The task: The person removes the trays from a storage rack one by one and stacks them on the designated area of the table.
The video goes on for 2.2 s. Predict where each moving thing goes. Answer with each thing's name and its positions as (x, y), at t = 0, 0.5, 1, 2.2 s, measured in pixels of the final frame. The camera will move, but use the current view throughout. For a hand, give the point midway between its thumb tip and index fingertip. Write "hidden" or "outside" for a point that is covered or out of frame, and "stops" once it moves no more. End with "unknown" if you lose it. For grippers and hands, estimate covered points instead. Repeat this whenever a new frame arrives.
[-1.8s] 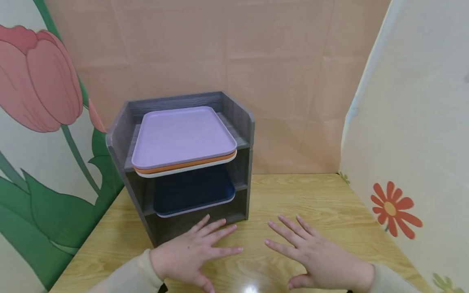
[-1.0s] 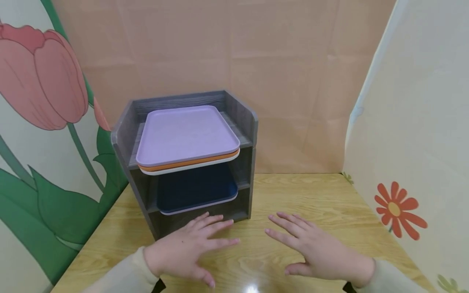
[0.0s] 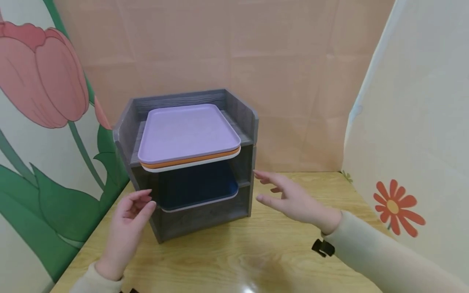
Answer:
left hand: (161, 197) (143, 183) (146, 185) (147, 185)
right hand: (264, 185) (266, 167) (266, 145) (240, 137)

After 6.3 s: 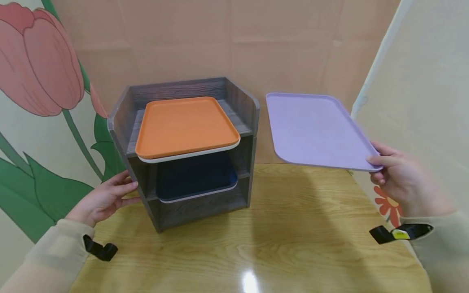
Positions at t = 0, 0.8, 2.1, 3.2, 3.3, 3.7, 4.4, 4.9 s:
light purple plastic tray: hidden (311, 161) (299, 190) (296, 196) (296, 197) (296, 199) (294, 201) (294, 203)

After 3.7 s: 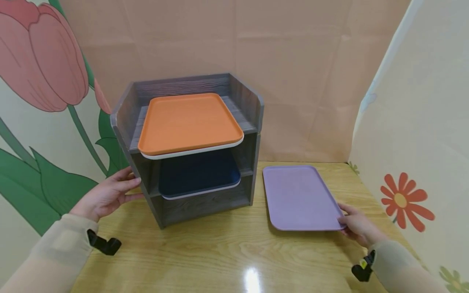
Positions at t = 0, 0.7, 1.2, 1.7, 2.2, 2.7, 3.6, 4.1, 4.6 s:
right hand: (348, 212) (346, 218) (346, 221) (345, 223) (344, 222) (344, 220) (330, 187) (301, 171) (274, 152)

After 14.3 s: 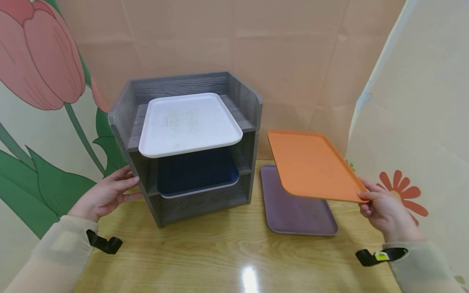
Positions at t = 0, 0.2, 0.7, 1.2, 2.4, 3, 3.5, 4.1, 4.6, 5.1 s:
orange plastic tray: hidden (311, 169) (308, 176) (304, 182) (299, 194) (298, 195) (297, 197) stops

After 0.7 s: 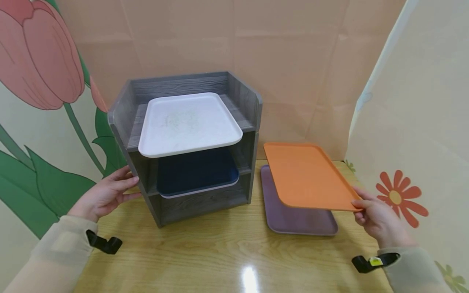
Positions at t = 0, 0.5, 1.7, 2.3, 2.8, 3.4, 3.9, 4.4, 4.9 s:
orange plastic tray: (308, 176) (304, 182) (299, 194) (298, 195) (297, 197) stops
right hand: (359, 193) (355, 199) (347, 210) (345, 212) (345, 214) (344, 216) (344, 218) (345, 219) (346, 201)

